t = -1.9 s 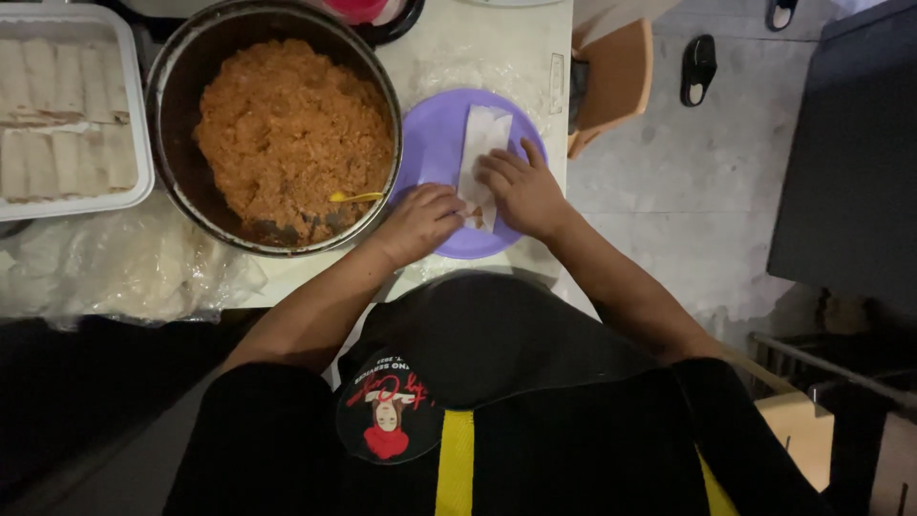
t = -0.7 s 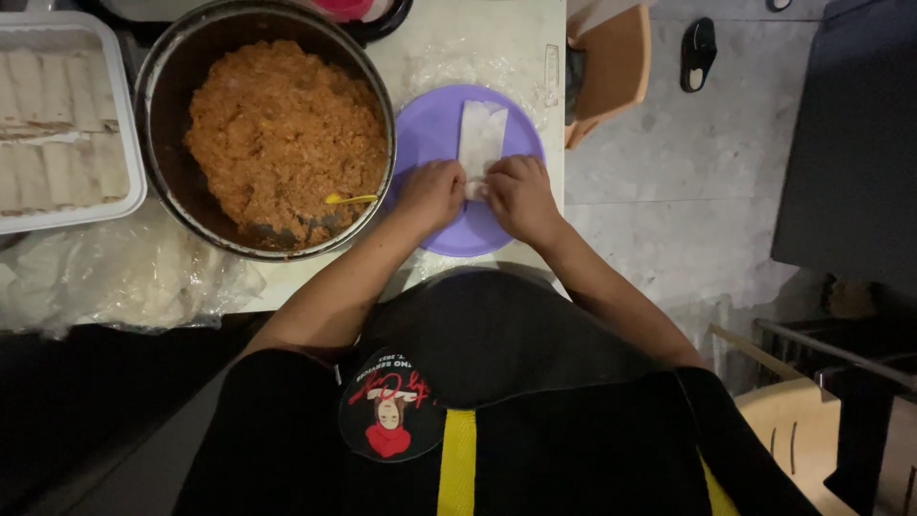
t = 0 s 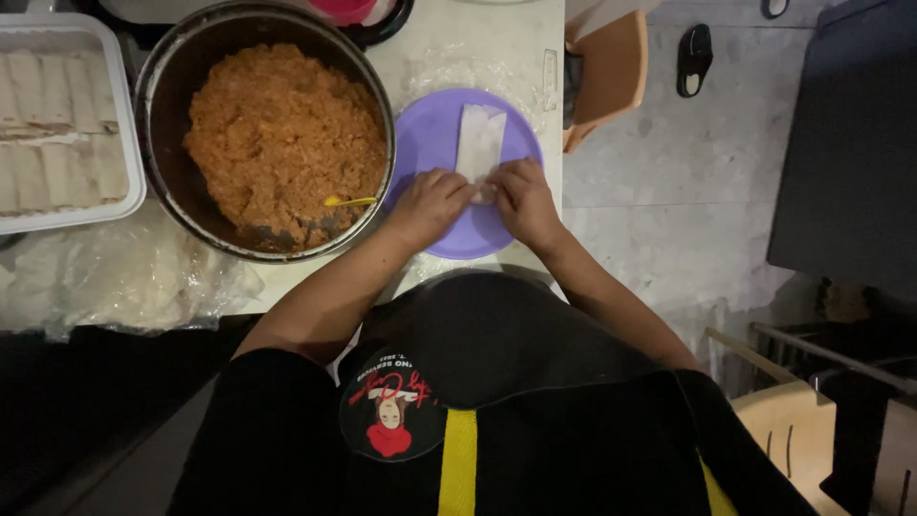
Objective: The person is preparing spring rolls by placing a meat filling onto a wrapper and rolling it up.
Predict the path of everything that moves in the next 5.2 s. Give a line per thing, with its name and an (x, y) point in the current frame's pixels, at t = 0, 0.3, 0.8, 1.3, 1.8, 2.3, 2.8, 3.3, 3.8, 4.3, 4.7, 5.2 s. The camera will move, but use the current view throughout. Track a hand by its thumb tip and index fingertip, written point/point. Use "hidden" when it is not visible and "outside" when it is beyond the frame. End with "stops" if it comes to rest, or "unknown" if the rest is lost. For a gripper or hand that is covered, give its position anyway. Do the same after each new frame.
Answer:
left hand: (464, 203)/(474, 189) (462, 205)/(470, 192) (463, 201)/(468, 187) (457, 192)/(471, 179) (472, 197)/(475, 182) (482, 186)/(480, 178) (460, 199)/(471, 181) (463, 191)/(470, 174) (467, 192)/(478, 168) (463, 185)/(469, 161) (460, 176)/(462, 166) (470, 186)/(479, 165)

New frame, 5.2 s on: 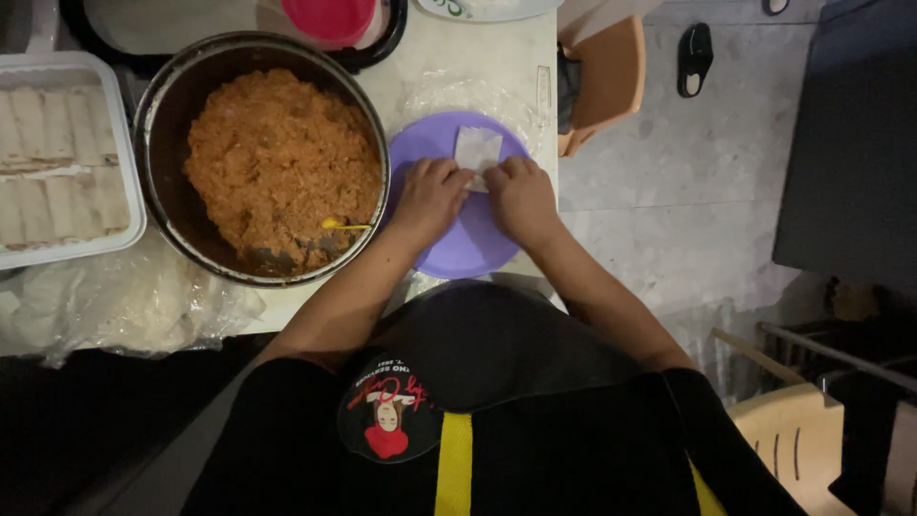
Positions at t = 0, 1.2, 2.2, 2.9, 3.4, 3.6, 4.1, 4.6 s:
white spring roll with meat filling: (477, 159) (478, 163) (481, 170) (471, 207) (473, 210) (470, 211) (458, 184) (462, 154)
left hand: (464, 196)/(472, 174) (455, 179)/(460, 164) (466, 206)/(477, 183) (460, 225)/(466, 216) (465, 231)/(469, 213) (463, 230)/(465, 211) (450, 217)/(444, 199) (461, 154)/(466, 147)
right hand: (492, 186)/(487, 176) (504, 181)/(505, 162) (483, 206)/(480, 193) (485, 223)/(481, 215) (476, 233)/(476, 216) (475, 230)/(475, 215) (463, 203)/(465, 187) (490, 182)/(489, 152)

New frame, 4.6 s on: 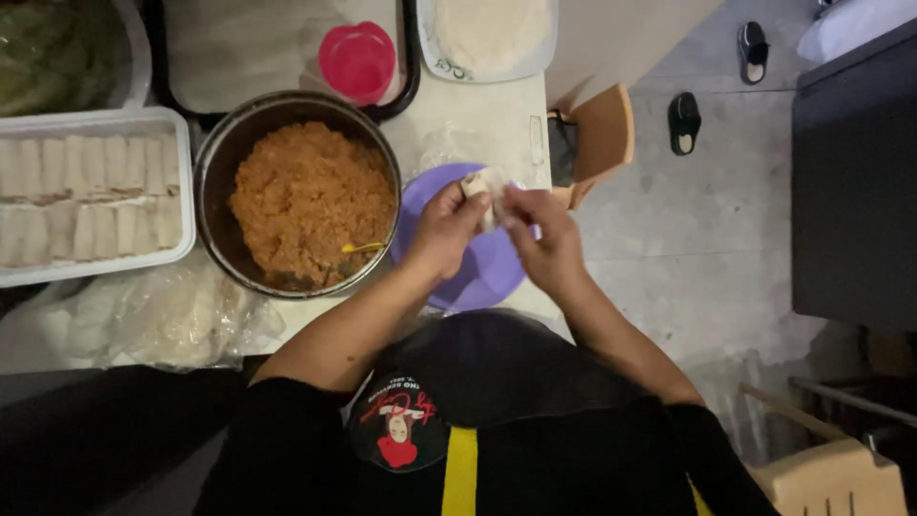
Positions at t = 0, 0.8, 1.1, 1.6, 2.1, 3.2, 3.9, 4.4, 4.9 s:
white spring roll with meat filling: (486, 196) (448, 148) outside outside (348, 15) (474, 61) (442, 42) (326, 6) outside
left hand: (484, 198)/(489, 193) (442, 142)/(442, 136) outside outside (341, 19)/(338, 25) (476, 59)/(485, 49) (433, 32)/(439, 28) (328, 7)/(323, 1) outside
right hand: (510, 219)/(509, 193) (508, 169)/(494, 167) (521, 177)/(511, 173) (524, 181)/(515, 177) (524, 179)/(513, 176) (501, 31)/(494, 35) (477, 83)/(480, 61) (554, 176)/(548, 174) (551, 163)/(546, 160)

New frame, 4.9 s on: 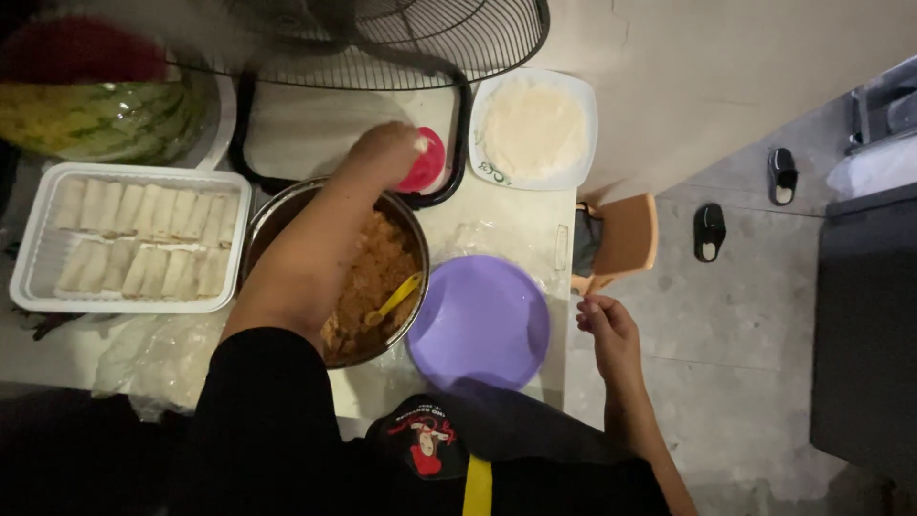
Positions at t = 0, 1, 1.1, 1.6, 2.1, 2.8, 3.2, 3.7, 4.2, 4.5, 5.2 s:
white spring roll with meat filling: (420, 145) (576, 317) (575, 318) (538, 338) (527, 345) (503, 318) (459, 309) (93, 252) (104, 270) (112, 266) (112, 266)
left hand: (419, 154)/(416, 151) (575, 328)/(575, 307) (569, 327)/(567, 307) (531, 358)/(524, 339) (525, 368)/(527, 329) (478, 308)/(492, 301) (428, 315)/(436, 295) (86, 261)/(70, 251) (79, 283)/(75, 284) (60, 274)/(63, 273) (89, 281)/(86, 280)
right hand: (591, 305)/(586, 301) (608, 330)/(595, 308) (594, 344)/(584, 311) (547, 353)/(547, 310) (542, 346)/(543, 322) (516, 327)/(509, 311) (490, 327)/(480, 303) (542, 320)/(531, 307) (537, 333)/(527, 321) (539, 334)/(531, 322) (538, 340)/(530, 328)

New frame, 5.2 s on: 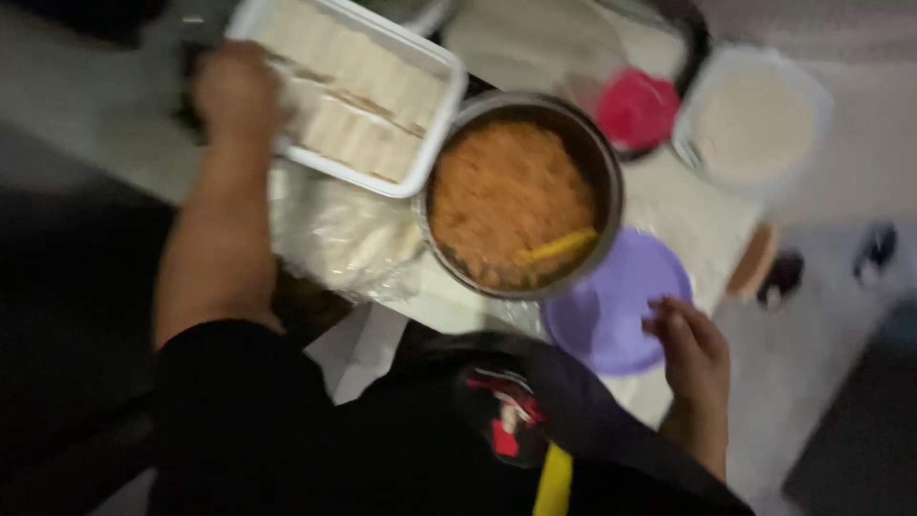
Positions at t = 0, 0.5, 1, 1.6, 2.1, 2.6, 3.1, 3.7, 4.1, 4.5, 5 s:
thin translucent spring roll wrapper: hidden hidden hidden (782, 90) (766, 107) (837, 84) (741, 226) (715, 335) (682, 281) (633, 330) (648, 301)
left hand: (249, 70)/(244, 67) (350, 79)/(354, 72) (677, 252)/(690, 244) (771, 127)/(775, 106) (733, 76)/(726, 72) (788, 57)/(785, 42) (663, 211)/(668, 187) (704, 320)/(727, 288) (662, 242)/(663, 238) (602, 310)/(611, 302) (628, 261)/(628, 256)
right hand: (675, 318)/(667, 302) (703, 331)/(683, 324) (699, 340)/(696, 325) (767, 341)/(759, 333) (783, 168)/(799, 147) (781, 127)/(790, 101) (732, 250)/(729, 240) (727, 330)/(718, 311) (700, 269)/(699, 268) (639, 333)/(639, 320) (659, 267)/(660, 258)

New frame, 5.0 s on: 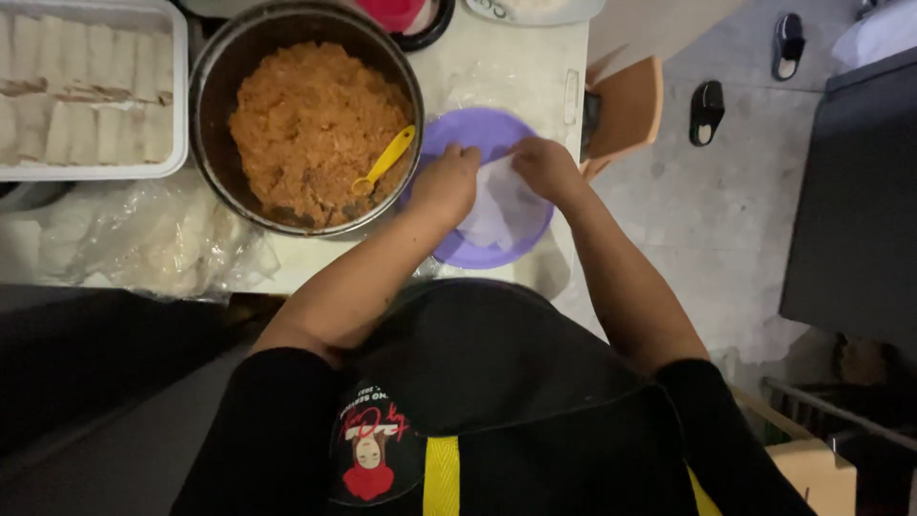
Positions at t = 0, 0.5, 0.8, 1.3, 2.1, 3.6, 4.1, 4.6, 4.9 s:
thin translucent spring roll wrapper: (500, 205) (473, 198) (468, 215) (480, 201) stops
small yellow plastic spoon: (387, 158) (387, 158) (387, 158) (349, 197) (312, 229) (511, 196) (485, 223) (494, 237) (500, 235)
left hand: (468, 173)/(470, 167) (459, 255)/(468, 238) (457, 256)/(468, 239) (468, 240)/(468, 235) (476, 238)/(476, 240) (464, 244)/(464, 237) (460, 257)/(462, 244) (469, 251)/(470, 222) (475, 239)/(466, 228)
right hand: (515, 162)/(513, 153) (486, 139)/(493, 139) (421, 145)/(423, 143) (382, 186)/(375, 176) (357, 217)/(332, 213) (538, 207)/(528, 198) (517, 237)/(502, 228) (528, 252)/(516, 241) (529, 256)/(518, 243)

